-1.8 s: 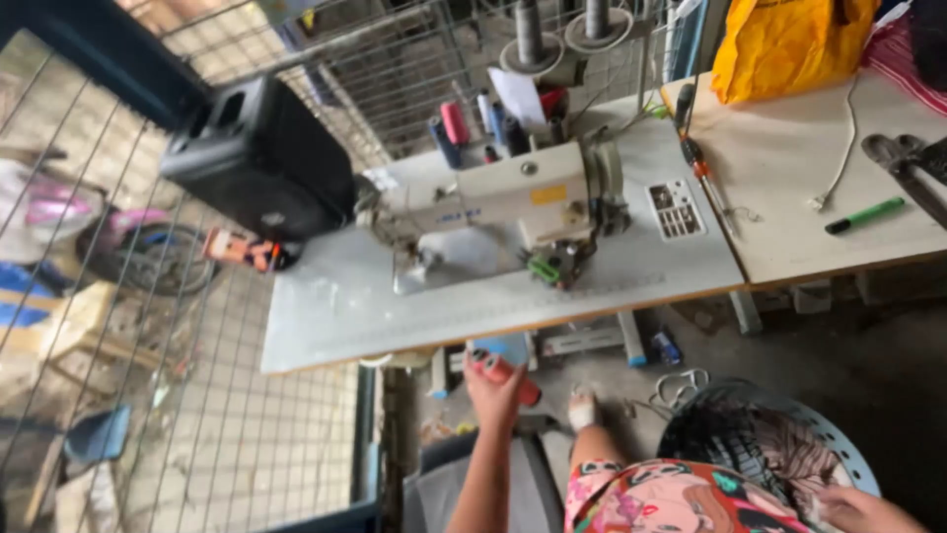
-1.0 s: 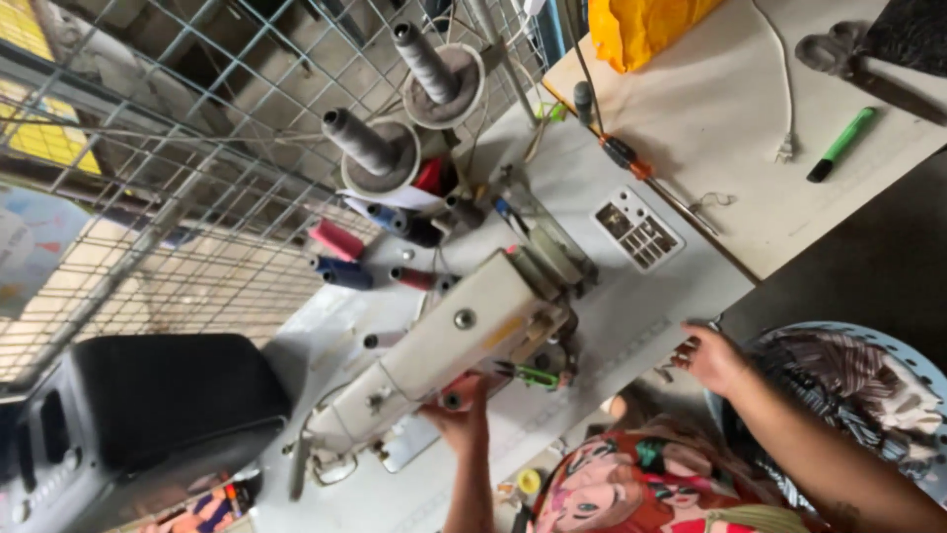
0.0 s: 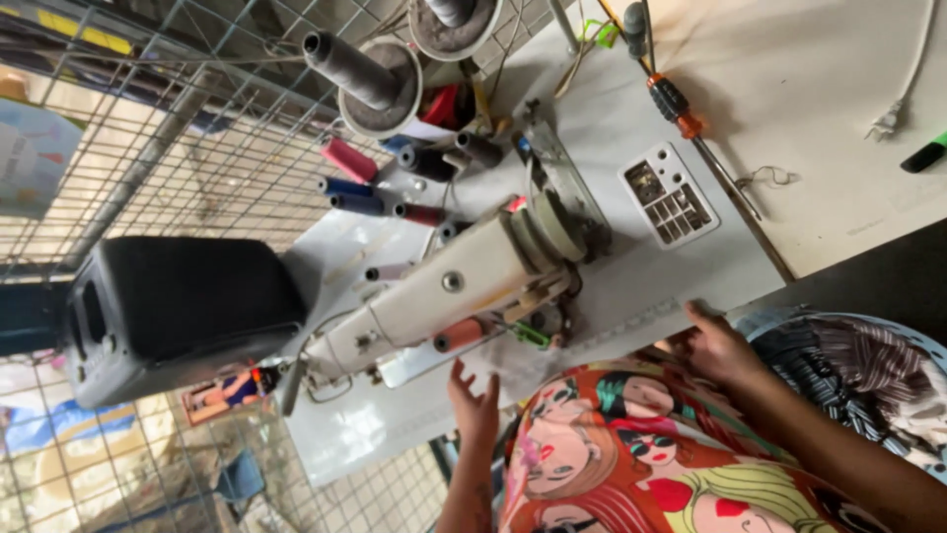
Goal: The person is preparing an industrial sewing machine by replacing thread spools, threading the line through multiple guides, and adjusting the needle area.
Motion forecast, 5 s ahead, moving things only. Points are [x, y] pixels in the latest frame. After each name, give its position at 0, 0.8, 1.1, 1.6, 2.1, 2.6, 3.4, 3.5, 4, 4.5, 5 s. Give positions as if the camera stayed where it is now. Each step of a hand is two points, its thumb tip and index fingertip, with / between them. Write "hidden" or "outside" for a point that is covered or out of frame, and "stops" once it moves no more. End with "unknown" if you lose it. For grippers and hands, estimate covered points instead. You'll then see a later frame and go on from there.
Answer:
green thread snips: [528, 333] [528, 333] [528, 333] [528, 333] [528, 333] [528, 333] [517, 353] [506, 364] outside outside outside
left hand: [494, 378]/[458, 362] [516, 400]/[466, 377] [524, 409]/[467, 381] [519, 409]/[463, 385] [515, 417]/[462, 390] [517, 412]/[464, 382] [508, 365]/[507, 381] [495, 381]/[493, 386] [478, 386]/[468, 367] [489, 366]/[478, 349] [497, 363]/[488, 348]
right hand: [686, 304]/[669, 324] [670, 302]/[691, 309] [672, 298]/[695, 304] [677, 294]/[700, 301] [642, 161]/[645, 165] [609, 180]/[618, 188] [550, 351]/[536, 343] [521, 379]/[492, 349] outside outside outside

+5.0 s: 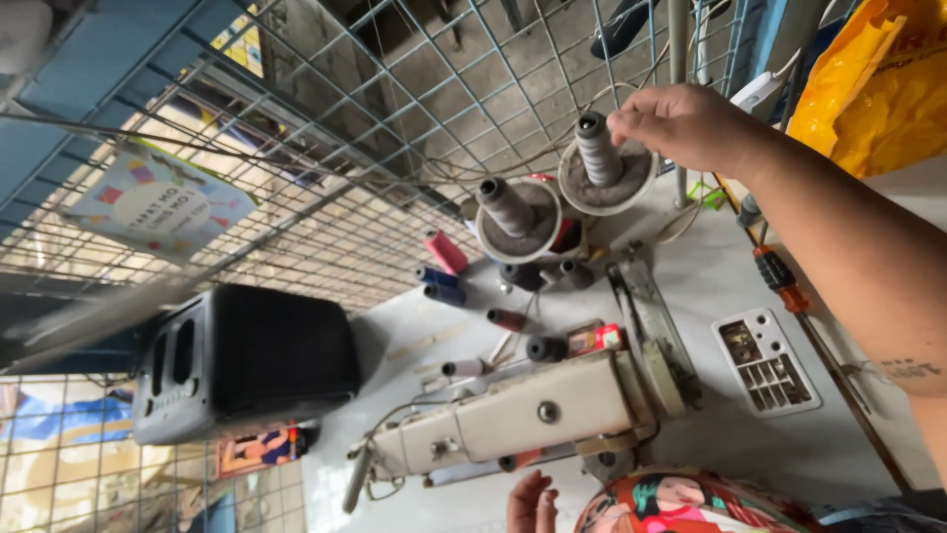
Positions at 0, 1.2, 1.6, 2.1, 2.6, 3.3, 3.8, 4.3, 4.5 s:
green thread snips: [629, 107] [576, 118] [831, 124] [563, 302] [568, 301] [576, 295] [592, 288] [634, 288] [685, 297]
grey thread cone: [506, 207] [494, 199] [483, 274] [519, 315] [525, 291] [513, 292] [504, 293] stops
grey thread cone: [598, 150] hidden [721, 189] [573, 270] [575, 273] [573, 288] [571, 300] stops
black thread cone: [546, 349] [546, 349] [546, 349] [546, 349] [546, 349] [546, 349] [546, 349] [555, 330] [557, 323]
left hand: [548, 496]/[539, 475] [516, 202]/[449, 171] [514, 282]/[458, 250] [538, 317]/[514, 295] [525, 298]/[508, 281] [510, 293]/[498, 278] [526, 310]/[469, 271] [568, 309]/[551, 312] [569, 312]/[550, 306]
right hand: [615, 121]/[622, 145] [570, 139]/[585, 102] [748, 177]/[755, 126] [566, 316]/[558, 293] [566, 311]/[560, 292] [573, 306]/[567, 286] [586, 295]/[583, 275] [617, 289]/[619, 281] [665, 300]/[664, 299]

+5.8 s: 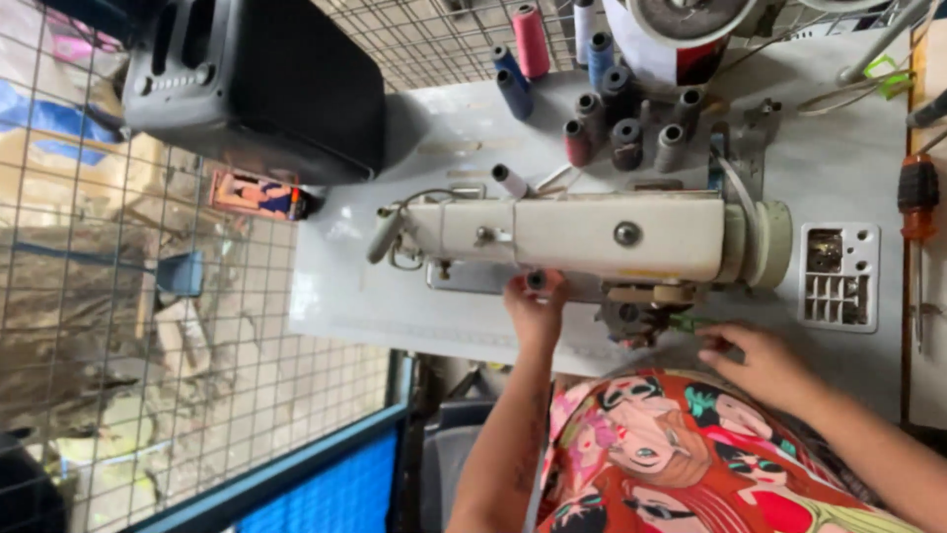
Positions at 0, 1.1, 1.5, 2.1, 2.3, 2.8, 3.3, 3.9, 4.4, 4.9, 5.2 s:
salmon-orange thread cone: [545, 281] hidden hidden hidden hidden outside stops
bright pink thread cone: hidden [492, 267] [475, 327] [391, 330] [420, 316] [427, 339] [456, 347] [581, 87] outside outside outside
left hand: [565, 286]/[531, 278] [495, 279]/[485, 267] [482, 332]/[479, 306] [390, 342]/[391, 309] [408, 321]/[428, 311] [424, 354]/[428, 304] [445, 362]/[455, 316] [582, 101]/[560, 48] outside outside outside

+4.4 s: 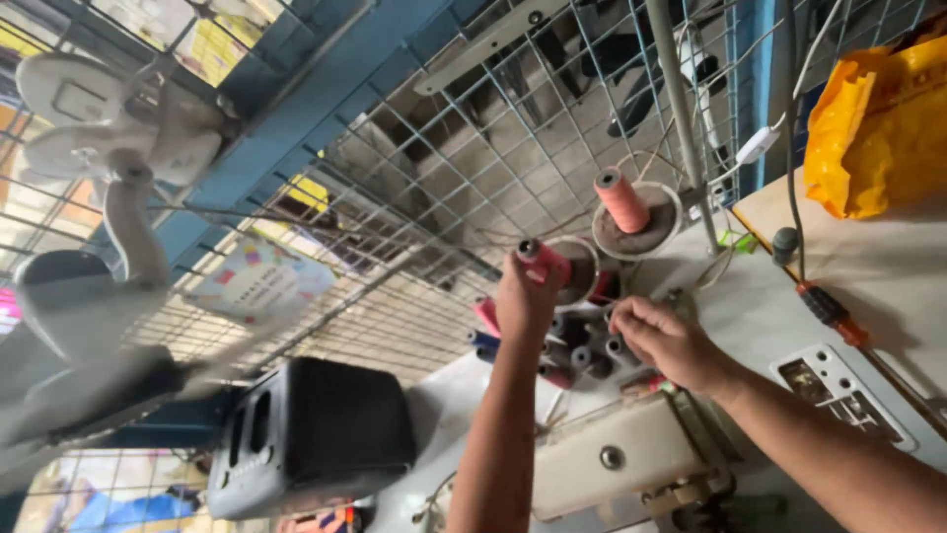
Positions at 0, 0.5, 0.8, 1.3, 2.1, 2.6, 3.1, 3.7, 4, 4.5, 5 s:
left hand: [558, 265]/[525, 256] [501, 142]/[479, 152] [484, 166]/[487, 167] [536, 194]/[529, 194] [490, 117]/[503, 156] [465, 144]/[476, 149] [514, 176]/[531, 167] [480, 172]/[492, 170] [498, 170]/[506, 168] [489, 183]/[495, 179] [484, 191]/[496, 194]
right hand: [622, 316]/[614, 331] [627, 315]/[621, 334] [619, 286]/[606, 309] [500, 149]/[487, 172] [531, 138]/[509, 136] [517, 161]/[520, 159] [528, 159]/[525, 154] [557, 205]/[555, 211] [560, 194]/[609, 127] [507, 182]/[508, 175] [506, 192]/[491, 176]

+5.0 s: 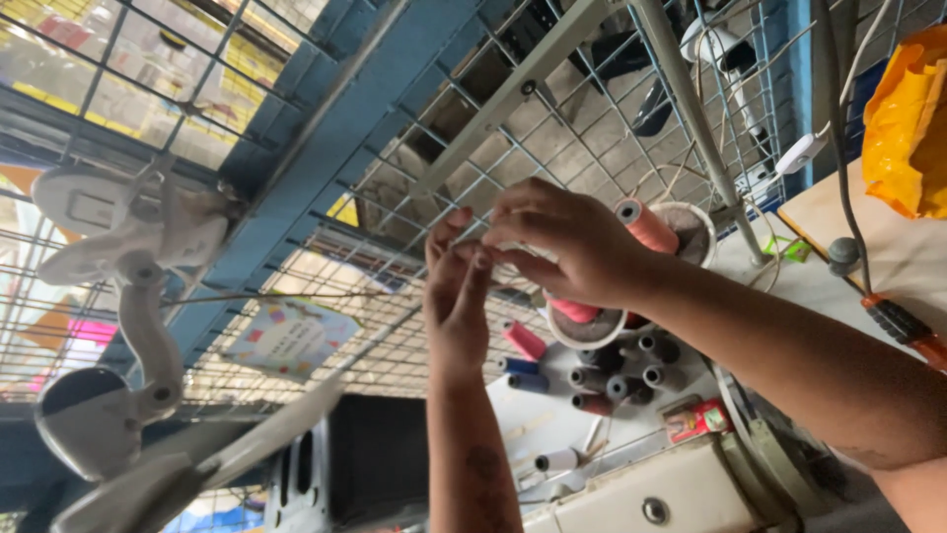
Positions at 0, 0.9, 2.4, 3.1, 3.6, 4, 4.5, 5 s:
green thread snips: hidden hidden hidden [696, 525] [496, 465] [524, 402] [529, 366] [682, 478]
left hand: [480, 259]/[494, 258] [500, 256]/[504, 248] [538, 381]/[539, 366] [490, 455]/[517, 461] [472, 480]/[499, 474] [469, 482]/[495, 479] [473, 481]/[498, 478] [476, 478]/[502, 475]
right hand: [505, 253]/[486, 241] [537, 266]/[532, 253] outside [731, 526]/outside [506, 451]/[523, 478] [530, 393]/[541, 424] [510, 370]/[522, 393] [656, 439]/[664, 496]

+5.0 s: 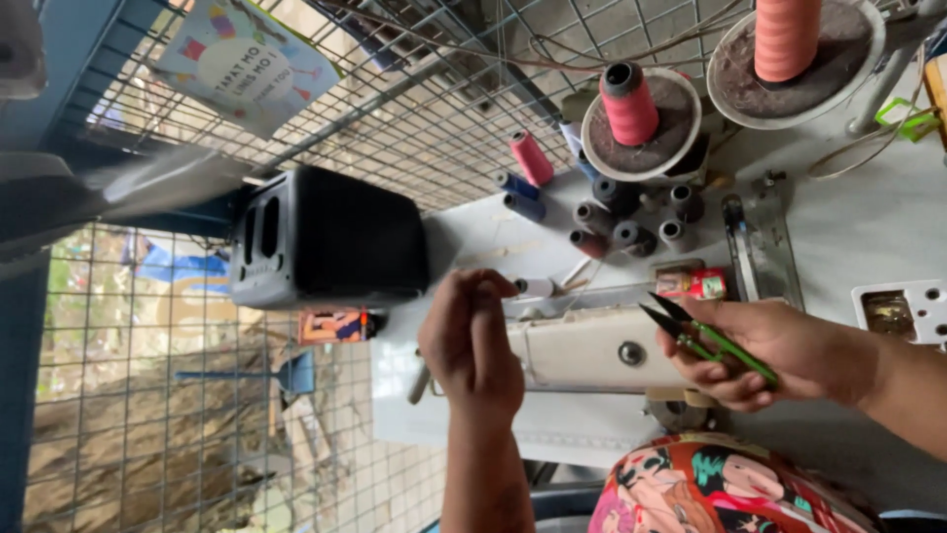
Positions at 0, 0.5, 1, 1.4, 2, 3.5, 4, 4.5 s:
green thread snips: [707, 342] [547, 276] [541, 273] [662, 412] [717, 418] [759, 413] stops
left hand: [477, 291]/[510, 295] [487, 298]/[519, 304] [484, 298]/[516, 308] [490, 372]/[516, 385] [529, 471]/[528, 433] [571, 415]/[567, 388] unknown
right hand: [681, 295]/[664, 350] [534, 251]/[520, 284] [519, 247]/[513, 280] [652, 385]/[615, 412] [715, 436]/[712, 408] outside outside outside

